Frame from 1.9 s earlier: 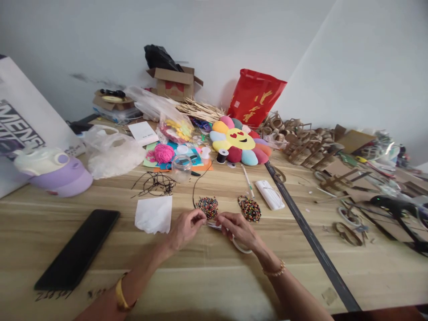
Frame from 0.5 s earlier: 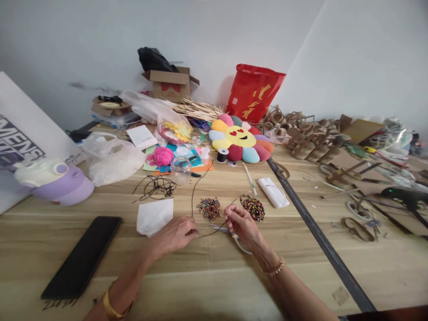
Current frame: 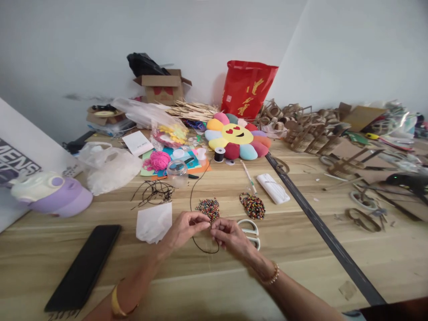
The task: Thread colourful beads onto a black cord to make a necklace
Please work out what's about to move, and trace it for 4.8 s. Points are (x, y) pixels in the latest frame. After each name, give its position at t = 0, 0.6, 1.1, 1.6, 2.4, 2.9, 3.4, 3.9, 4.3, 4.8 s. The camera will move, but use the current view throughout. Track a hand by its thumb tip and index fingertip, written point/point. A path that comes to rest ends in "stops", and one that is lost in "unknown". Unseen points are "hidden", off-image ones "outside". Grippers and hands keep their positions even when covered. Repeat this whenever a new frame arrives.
black beading cord: (199, 248) (203, 248) (198, 252) (192, 256) (191, 256) (191, 246) stops
left hand: (210, 224)/(210, 224) (218, 230)/(213, 231) (211, 223)/(207, 226) (204, 215)/(202, 219) (203, 214)/(200, 217) (199, 207)/(196, 209) (194, 213)/(199, 208) (197, 209)/(202, 209) (196, 210)/(202, 207) (196, 209)/(200, 211)
right hand: (210, 231)/(212, 234) (215, 234)/(219, 232) (213, 233)/(217, 236) (211, 246)/(211, 251) (211, 245)/(209, 252) (213, 228)/(213, 229) (215, 222)/(214, 226) (214, 224)/(214, 227) (214, 221)/(214, 224) (216, 213)/(219, 217)

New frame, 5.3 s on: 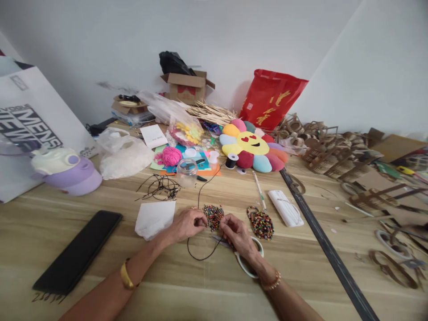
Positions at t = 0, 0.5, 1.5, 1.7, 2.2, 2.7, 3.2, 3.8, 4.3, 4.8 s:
left hand: (202, 226)/(206, 228) (206, 225)/(207, 226) (210, 224)/(211, 226) (210, 224)/(212, 226) (211, 222)/(210, 220) (211, 227)/(208, 222) (211, 228)/(210, 224) stops
right hand: (220, 222)/(221, 227) (219, 223)/(221, 229) (220, 224)/(221, 228) (220, 223)/(221, 228) (220, 226)/(222, 229) (218, 231)/(220, 235) stops

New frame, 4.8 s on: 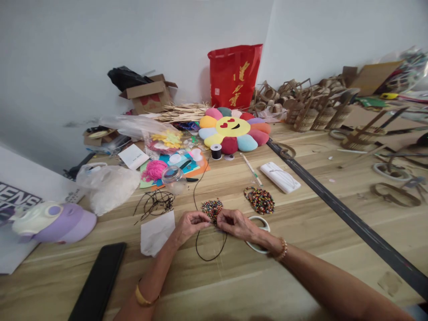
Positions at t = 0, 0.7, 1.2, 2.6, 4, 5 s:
left hand: (212, 226)/(210, 223) (212, 228)/(210, 224) (212, 229)/(213, 225) (213, 239)/(210, 241) (212, 220)/(211, 220) (214, 224)/(216, 227)

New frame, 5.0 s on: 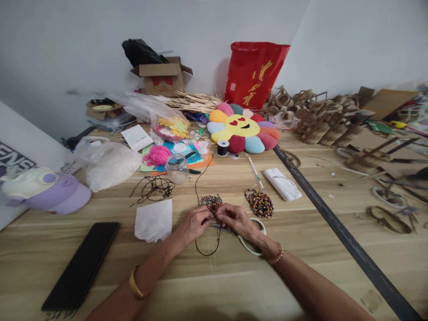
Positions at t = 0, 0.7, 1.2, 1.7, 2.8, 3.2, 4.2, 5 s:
left hand: (211, 219)/(213, 222) (209, 220)/(208, 216) (211, 223)/(209, 219) (211, 223)/(211, 220) (206, 218)/(203, 219) (216, 224)/(211, 223) (210, 211)/(211, 211) (214, 219)/(215, 221)
right hand: (217, 215)/(219, 219) (216, 220)/(219, 223) (216, 222)/(220, 224) (215, 222)/(218, 225) (214, 242)/(217, 238) (214, 232)/(216, 228) (217, 214)/(219, 218) (218, 212)/(221, 216)

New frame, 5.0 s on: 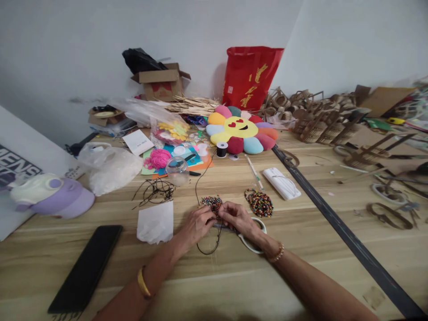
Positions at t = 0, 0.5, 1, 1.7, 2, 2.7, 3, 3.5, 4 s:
left hand: (215, 219)/(215, 222) (212, 215)/(211, 215) (212, 215)/(210, 213) (213, 216)/(211, 213) (213, 216)/(211, 214) (217, 226)/(213, 223) (215, 220)/(213, 221) (217, 222)/(215, 223) (213, 211)/(213, 213)
right hand: (218, 212)/(221, 216) (218, 215)/(222, 219) (217, 218)/(221, 220) (217, 218)/(221, 221) (217, 218)/(221, 221) (216, 224)/(218, 224) (216, 227)/(219, 227) (216, 226)/(218, 224) (218, 215)/(220, 218)

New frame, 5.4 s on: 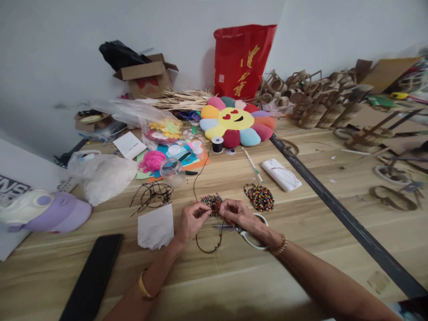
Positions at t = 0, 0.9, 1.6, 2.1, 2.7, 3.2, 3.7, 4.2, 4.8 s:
black beading cord: (199, 247) (199, 246) (200, 245) (201, 249) (199, 250) (201, 254) (201, 258) (196, 251) (197, 250)
left hand: (211, 211)/(211, 212) (213, 216)/(212, 213) (218, 224)/(213, 222) (219, 223)/(215, 223) (215, 221)/(215, 222) (217, 233)/(216, 234) (213, 228)/(214, 229) (200, 210)/(201, 215) (198, 219)/(200, 217)
right hand: (219, 211)/(223, 215) (218, 220)/(222, 221) (218, 216)/(221, 220) (217, 226)/(220, 224) (217, 226)/(219, 223) (216, 246)/(220, 240) (212, 238)/(216, 230) (214, 219)/(215, 221) (215, 216)/(218, 219)

